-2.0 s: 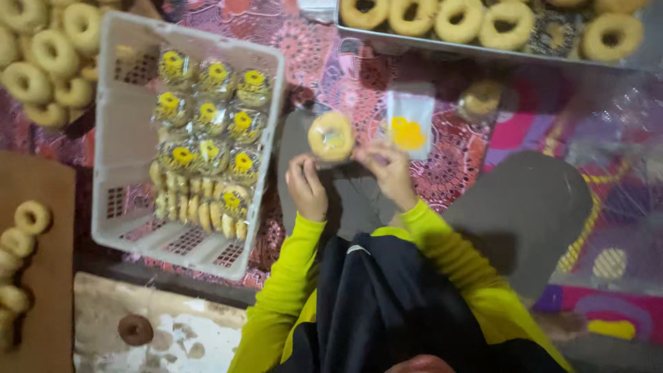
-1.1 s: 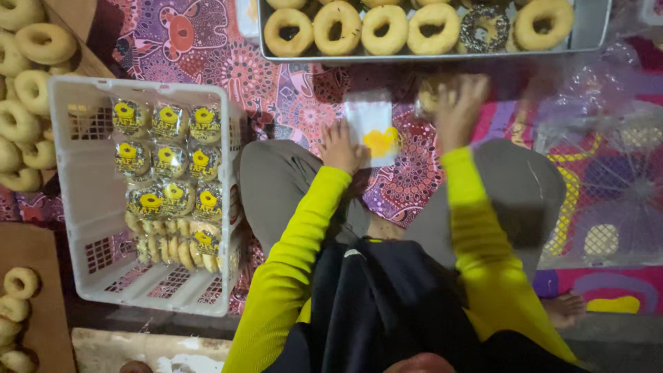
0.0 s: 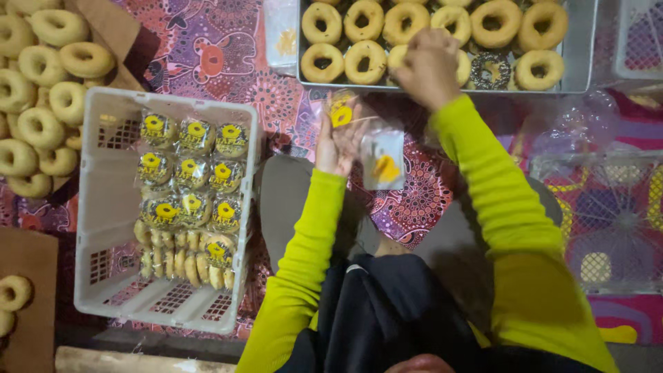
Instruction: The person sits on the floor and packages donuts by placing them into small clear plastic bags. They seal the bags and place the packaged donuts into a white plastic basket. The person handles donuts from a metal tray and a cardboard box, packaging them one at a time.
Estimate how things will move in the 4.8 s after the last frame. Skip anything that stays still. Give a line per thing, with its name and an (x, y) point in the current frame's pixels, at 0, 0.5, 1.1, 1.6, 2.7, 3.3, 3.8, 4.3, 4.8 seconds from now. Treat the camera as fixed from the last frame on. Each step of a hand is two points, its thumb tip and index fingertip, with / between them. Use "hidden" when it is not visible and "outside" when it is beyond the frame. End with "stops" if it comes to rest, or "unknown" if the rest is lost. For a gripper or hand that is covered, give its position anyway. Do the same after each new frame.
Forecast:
bagged sprinkle donut: (443, 125) (443, 125) (443, 125) (443, 125) (447, 135) (318, 289) (180, 244) hidden hidden
bagged sprinkle donut: (429, 131) (429, 131) (429, 131) (429, 131) (429, 131) (429, 131) (429, 131) (448, 108) (398, 195)
bagged sprinkle donut: hidden hidden hidden hidden hidden hidden hidden (446, 119) (397, 209)
chocolate sprinkle donut: (404, 62) (393, 173) (410, 199) (386, 288) (445, 125) (323, 258) (185, 230) (192, 238) (192, 238)
clear bag with yellow logo: (345, 116) (375, 139) (408, 186) (387, 280) (444, 125) (324, 257) (186, 230) (192, 238) (192, 238)
left hand: (322, 115)/(343, 101) (389, 151)/(383, 122) (382, 172)/(391, 160) (388, 234)/(401, 216) (432, 130)/(430, 122) (313, 294)/(303, 253) (186, 231)/(165, 250) (409, 139)/(400, 126) (400, 215)/(391, 162)
right hand: (394, 75)/(407, 67) (418, 174)/(411, 153) (415, 170)/(414, 161) (450, 199)/(434, 177) (455, 128)/(457, 122) (349, 261)/(339, 263) (374, 245)/(369, 243) (456, 107)/(476, 104) (403, 179)/(383, 177)

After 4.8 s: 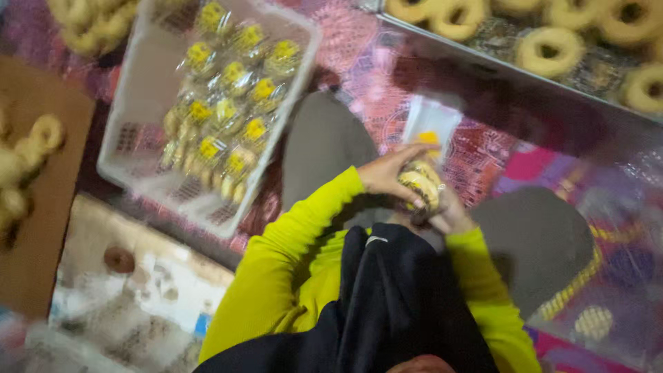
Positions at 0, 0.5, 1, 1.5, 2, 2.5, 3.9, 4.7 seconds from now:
bagged sprinkle donut: (425, 178) (158, 136) (177, 128) stops
bagged sprinkle donut: (416, 192) (145, 140) hidden hidden hidden hidden hidden hidden
chocolate sprinkle donut: (410, 5) (410, 5) (410, 5) (410, 5) outside (424, 126) (378, 193) (513, 115)
clear bag with yellow logo: (430, 130) (430, 130) (430, 130) (433, 130) (353, 65) (429, 99) (379, 190) (512, 116)
left hand: (417, 200)/(432, 142) (149, 127)/(124, 135) (317, 111)/(310, 94) (417, 140)/(428, 89) (345, 54)/(371, 48) (413, 72)/(426, 64) (364, 156)/(371, 160) (413, 83)/(413, 60)
right hand: (436, 165)/(416, 154) (384, 176)/(370, 166) (467, 164)/(463, 153) (423, 112)/(428, 98) (433, 47)/(437, 13) (448, 132)/(435, 111) (402, 162)/(400, 155) (494, 131)/(525, 130)

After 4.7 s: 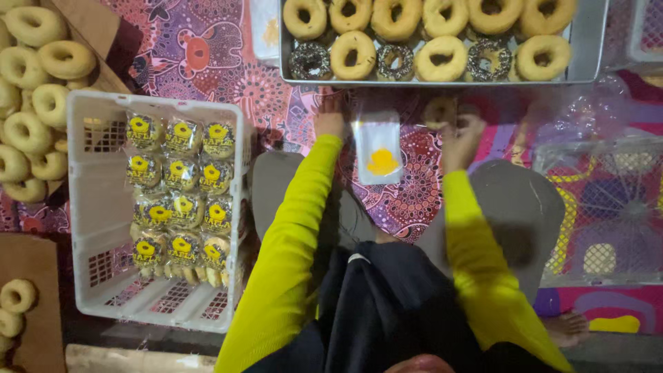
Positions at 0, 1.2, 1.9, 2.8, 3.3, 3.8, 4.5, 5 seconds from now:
chocolate sprinkle donut: (352, 56) (352, 56) (375, 46) (390, 193) (382, 270) (377, 291) (300, 211) (454, 107)
clear bag with yellow logo: (378, 150) (380, 143) (314, 118) (387, 195) (382, 275) (379, 291) (300, 211) (454, 107)
left hand: (346, 113)/(337, 94) (373, 159)/(354, 111) (289, 101)/(316, 91) (379, 178)/(371, 151) (385, 242)/(394, 233) (384, 286)/(398, 279) (296, 224)/(291, 218) (377, 168)/(365, 119)
right hand: (434, 128)/(459, 117) (366, 131)/(373, 129) (388, 76)/(378, 61) (403, 170)/(397, 157) (428, 218)/(428, 198) (419, 231)/(400, 207) (321, 207)/(323, 198) (414, 115)/(417, 111)

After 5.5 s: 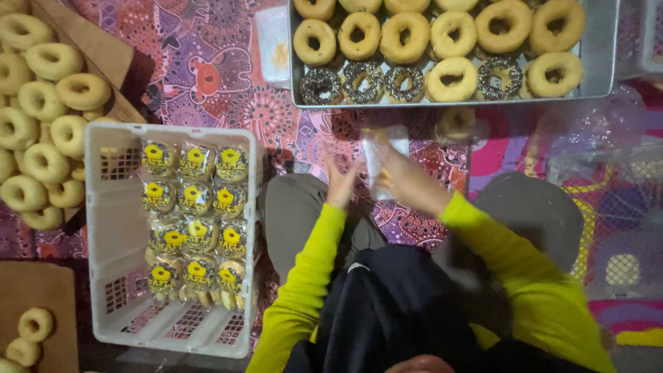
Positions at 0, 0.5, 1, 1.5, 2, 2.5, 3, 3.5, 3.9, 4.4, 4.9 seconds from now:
chocolate sprinkle donut: (452, 80) (470, 87) (388, 221) (411, 259) (390, 313) (367, 296) (330, 252) (470, 137) stops
clear bag with yellow logo: (381, 157) (362, 162) (378, 194) (410, 248) (394, 298) (367, 291) (330, 252) (470, 137) stops
chocolate sprinkle donut: (315, 42) (315, 42) (315, 42) (315, 42) (315, 42) (315, 42) (315, 42) (315, 42) (315, 42) (318, 66) (370, 203)
clear bag with yellow logo: hidden hidden hidden (394, 181) (394, 181) (394, 181) (394, 181) (394, 181) (391, 179) (305, 156) (342, 173)
left hand: (359, 156)/(335, 136) (330, 144)/(348, 133) (387, 200)/(382, 170) (388, 229)/(395, 214) (394, 281)/(406, 270) (347, 252)/(364, 240) (320, 266)/(317, 255) (397, 193)/(380, 147) (377, 169)/(347, 146) (282, 145)/(300, 130) (359, 184)/(345, 155)
right hand: (382, 174)/(375, 164) (474, 118)/(469, 100) (417, 227)/(409, 194) (418, 234)/(412, 228) (438, 246)/(424, 226) (373, 252)/(368, 243) (351, 244)/(349, 230) (417, 154)/(419, 145) (380, 179)/(380, 169) (326, 83)/(333, 72) (397, 204)/(386, 182)

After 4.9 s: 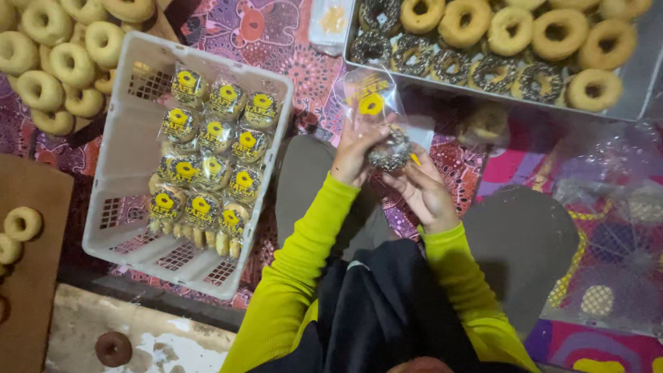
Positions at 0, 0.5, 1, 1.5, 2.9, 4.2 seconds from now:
chocolate sprinkle donut: (485, 123) (485, 123) (485, 123) (485, 123) (401, 221) (228, 253)
clear bag with yellow logo: (485, 123) (485, 123) (485, 123) (485, 123) (401, 221) (228, 253)
chocolate sprinkle donut: (390, 150) (409, 151) (425, 195) (406, 280) (413, 210) hidden
clear bag with yellow logo: (373, 109) (404, 141) (429, 207) (415, 298) (424, 212) hidden
left hand: (382, 130)/(372, 103) (383, 143)/(391, 122) (409, 184)/(401, 156) (421, 261)/(433, 255) (406, 233)/(405, 177) (432, 144)/(431, 130)
right hand: (412, 159)/(404, 139) (423, 175)/(429, 151) (435, 180)/(434, 171) (442, 247)/(441, 214) (428, 210)/(406, 208) (496, 125)/(509, 132)

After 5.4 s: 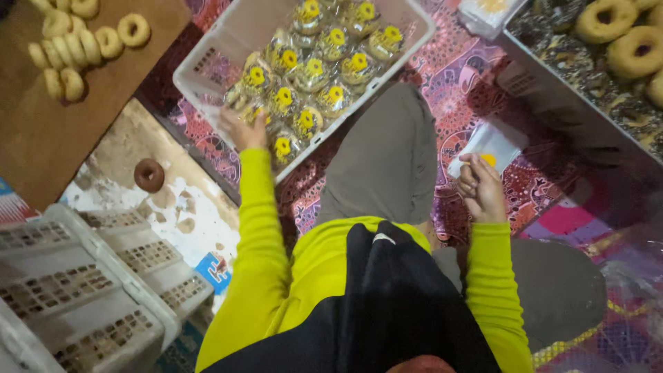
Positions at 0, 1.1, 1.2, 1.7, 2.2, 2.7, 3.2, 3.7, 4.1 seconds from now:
chocolate sprinkle donut: (249, 95) (271, 85) stops
clear bag with yellow logo: (249, 95) (271, 85) stops
chocolate sprinkle donut: outside outside outside outside outside (556, 230) (568, 242) (557, 225) (570, 201)
clear bag with yellow logo: (489, 153) (489, 153) (498, 175) (531, 143) (600, 162) (553, 163) (553, 148) (568, 180) (572, 172)
left hand: (263, 114)/(220, 108) (480, 179)/(505, 138) (479, 177)/(504, 135) (546, 118)/(554, 131) (608, 130)/(636, 136) (570, 165)/(576, 145) (566, 160)/(568, 141) (578, 193)/(586, 175) (575, 190)/(585, 176)
right hand: (477, 156)/(464, 158) (498, 153)/(496, 148) (506, 150)/(506, 144) outside outside (588, 252)/(578, 219) (596, 260)/(586, 227) (583, 236)/(583, 209) (573, 226)/(610, 205)

